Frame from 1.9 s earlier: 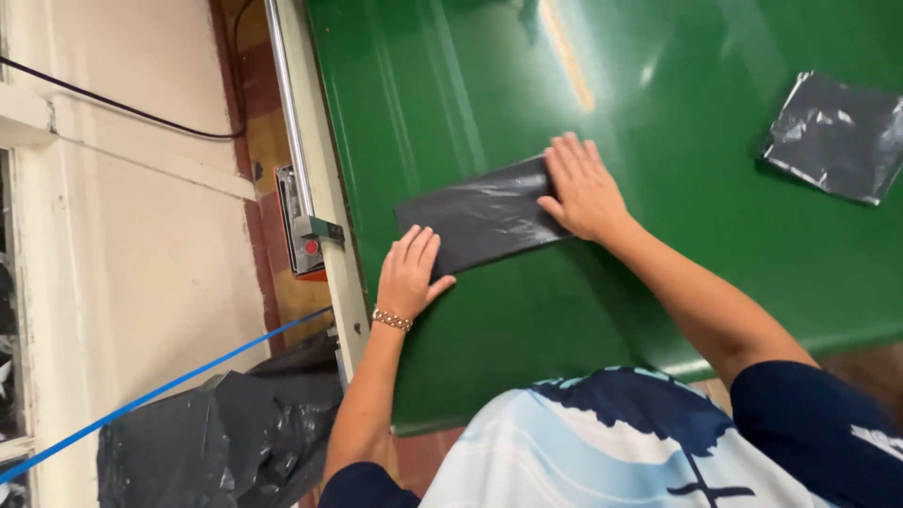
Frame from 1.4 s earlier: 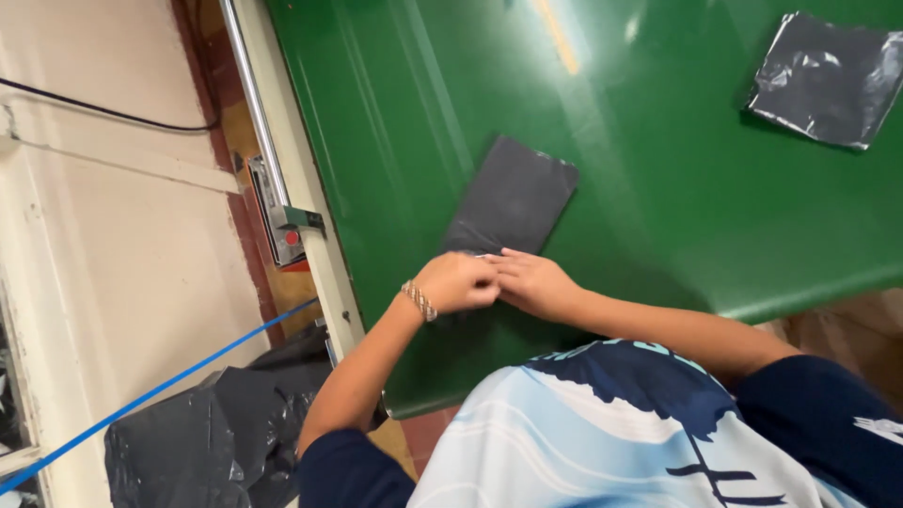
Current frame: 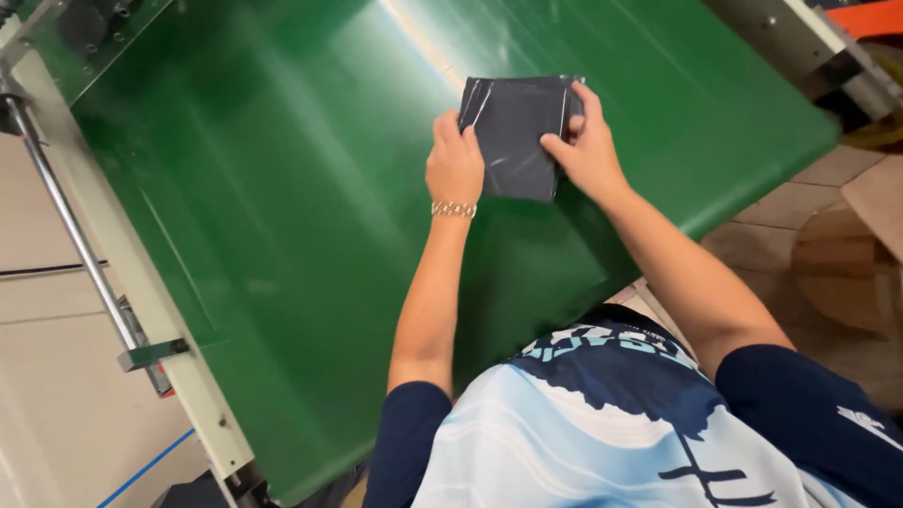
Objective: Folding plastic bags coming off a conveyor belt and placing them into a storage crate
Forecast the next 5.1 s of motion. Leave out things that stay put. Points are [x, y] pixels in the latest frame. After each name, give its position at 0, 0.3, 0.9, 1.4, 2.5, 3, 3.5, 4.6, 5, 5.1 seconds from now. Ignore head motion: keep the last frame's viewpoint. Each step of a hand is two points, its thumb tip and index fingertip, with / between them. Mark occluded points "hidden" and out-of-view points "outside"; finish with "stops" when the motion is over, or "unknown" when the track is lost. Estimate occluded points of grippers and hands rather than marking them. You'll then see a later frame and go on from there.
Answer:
black plastic bag: [518, 137] [527, 132] [566, 137] [681, 305] outside outside outside stops
left hand: [469, 130]/[457, 114] [491, 118]/[475, 110] [543, 144]/[542, 121] [687, 290]/[686, 238] outside outside [820, 329]/[811, 294] [430, 362]/[425, 346] [440, 349]/[441, 338] [445, 343]/[444, 331]
right hand: [547, 138]/[574, 85] [555, 128]/[575, 81] [578, 153]/[608, 72] [703, 308]/[723, 307] outside outside outside [531, 257]/[540, 228] [542, 264]/[544, 241] [548, 267]/[553, 250]

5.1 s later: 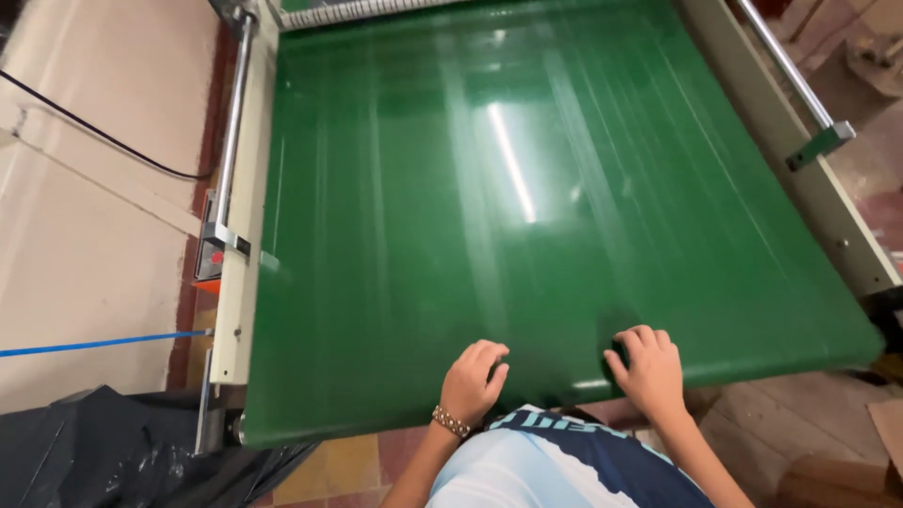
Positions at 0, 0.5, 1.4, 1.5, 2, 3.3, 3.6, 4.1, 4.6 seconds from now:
black plastic bag: outside outside [621, 235] [627, 242] [640, 229] [612, 229] [604, 245] [601, 248] [608, 253]
left hand: [504, 365]/[506, 355] [558, 372]/[550, 347] [609, 395]/[608, 366] [618, 397]/[608, 375] [581, 327]/[584, 320] [491, 221]/[533, 229] [511, 268]/[495, 257] [599, 279]/[573, 238] [571, 317]/[564, 312]
right hand: [609, 353]/[619, 341] [652, 332]/[665, 319] [693, 326]/[734, 307] [697, 335]/[729, 331] [739, 296]/[722, 290] [670, 224]/[668, 216] [679, 267]/[667, 256] [591, 263]/[603, 219] [583, 321]/[573, 287]

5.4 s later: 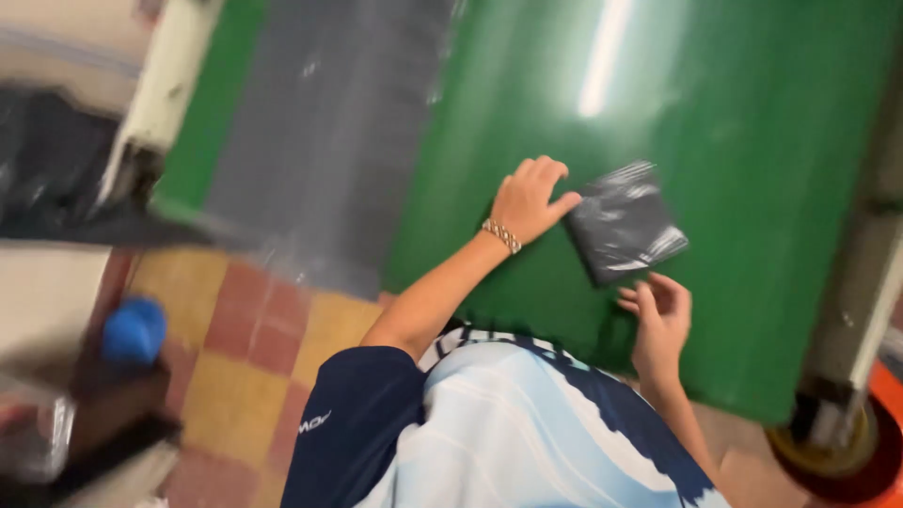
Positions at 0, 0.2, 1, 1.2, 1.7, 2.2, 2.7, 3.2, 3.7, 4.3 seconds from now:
black plastic bag: [332, 134] [321, 142] [351, 71] [393, 53] [397, 64] [385, 55] [359, 96] [371, 126] [391, 122] [391, 130]
left hand: [572, 197]/[558, 177] [385, 209]/[374, 204] [168, 88]/[186, 90] outside outside outside [265, 89]/[252, 48] [297, 166]/[302, 165] [333, 75]/[342, 96] [370, 100]/[361, 81]
right hand: [639, 285]/[646, 273] [498, 300]/[496, 270] [393, 184]/[378, 166] [447, 35]/[443, 35] outside outside [381, 130]/[374, 117] [296, 176]/[288, 155] [377, 137]/[376, 128] [387, 157]/[397, 153]

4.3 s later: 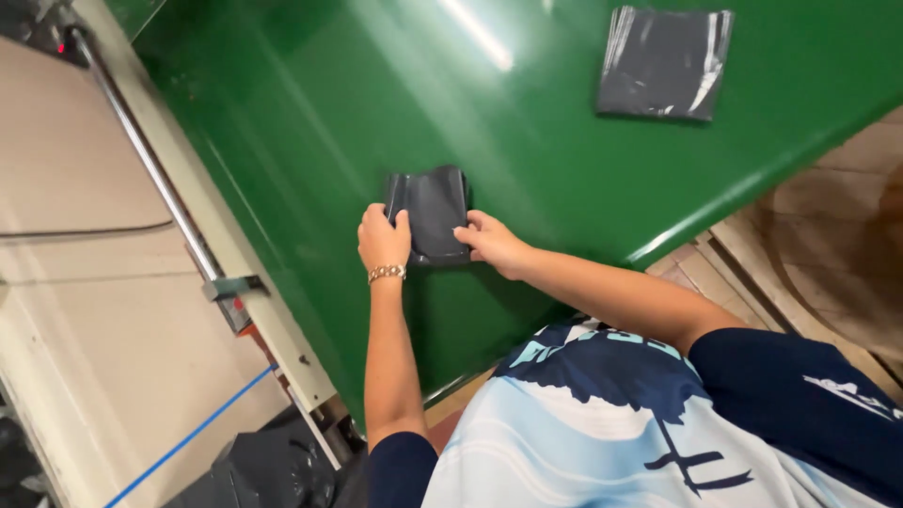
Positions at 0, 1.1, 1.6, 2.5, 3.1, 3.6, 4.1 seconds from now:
black plastic bag: [427, 216] [665, 52] outside outside hidden hidden hidden
left hand: [402, 210]/[385, 207] [638, 42]/[606, 28] outside outside outside outside outside
right hand: [454, 226]/[454, 218] [713, 66]/outside outside outside outside outside outside

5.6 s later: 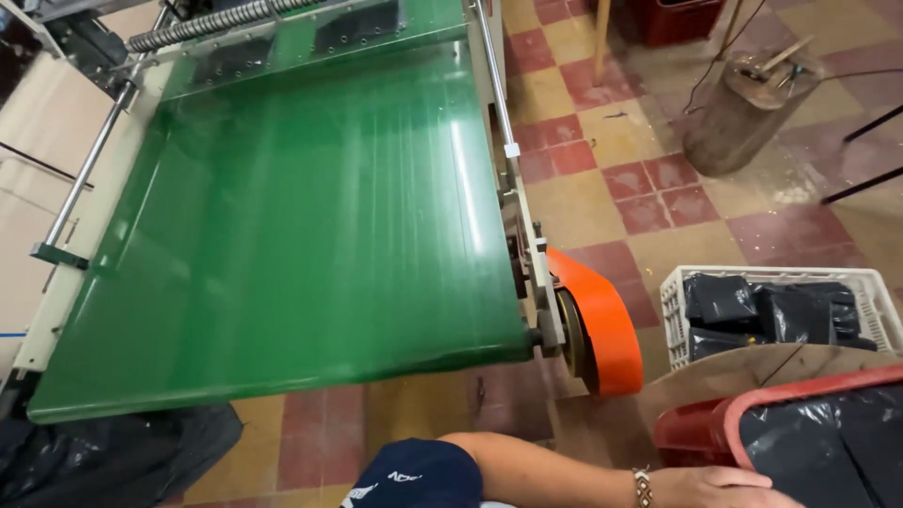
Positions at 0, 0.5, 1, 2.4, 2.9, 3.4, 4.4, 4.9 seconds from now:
black plastic bag: [357, 25] [357, 25] [357, 25] [357, 25] [357, 25] [341, 274] [350, 254] [342, 256]
left hand: outside [443, 458]/[472, 440] [285, 413]/[293, 388] [212, 385]/[224, 364] [263, 390]/[261, 348] [282, 379]/[282, 365] [289, 206]/[287, 206] [303, 222]/[297, 212]

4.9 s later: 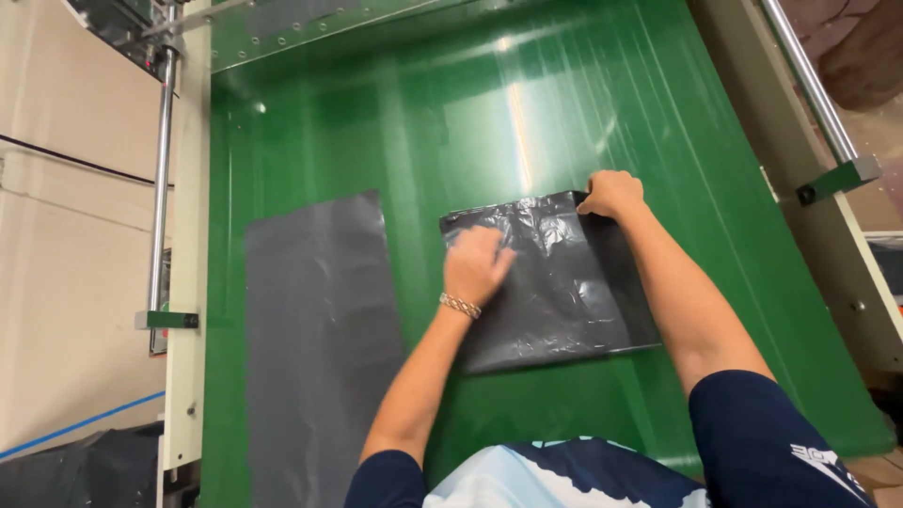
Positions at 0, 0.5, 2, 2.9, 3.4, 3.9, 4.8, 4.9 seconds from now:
black plastic bag: [547, 282] [538, 302] [559, 317] [585, 334] [571, 335] stops
black plastic bag: [322, 346] [322, 346] [322, 346] [322, 346] [311, 390] [313, 348] [336, 268] [327, 267]
left hand: [507, 248]/[497, 234] [428, 259]/[475, 269] [511, 382]/[502, 376] [547, 344]/[525, 322] outside/[310, 491] [255, 417]/[254, 403] [246, 283]/[253, 274] [243, 303]/[252, 296]
right hand: [579, 208]/[594, 193] [612, 295]/[612, 294] [520, 389]/[510, 347] [627, 393]/[629, 386] [422, 504]/[365, 499] [378, 432]/[374, 402] [371, 249]/[394, 227] [375, 271]/[398, 253]

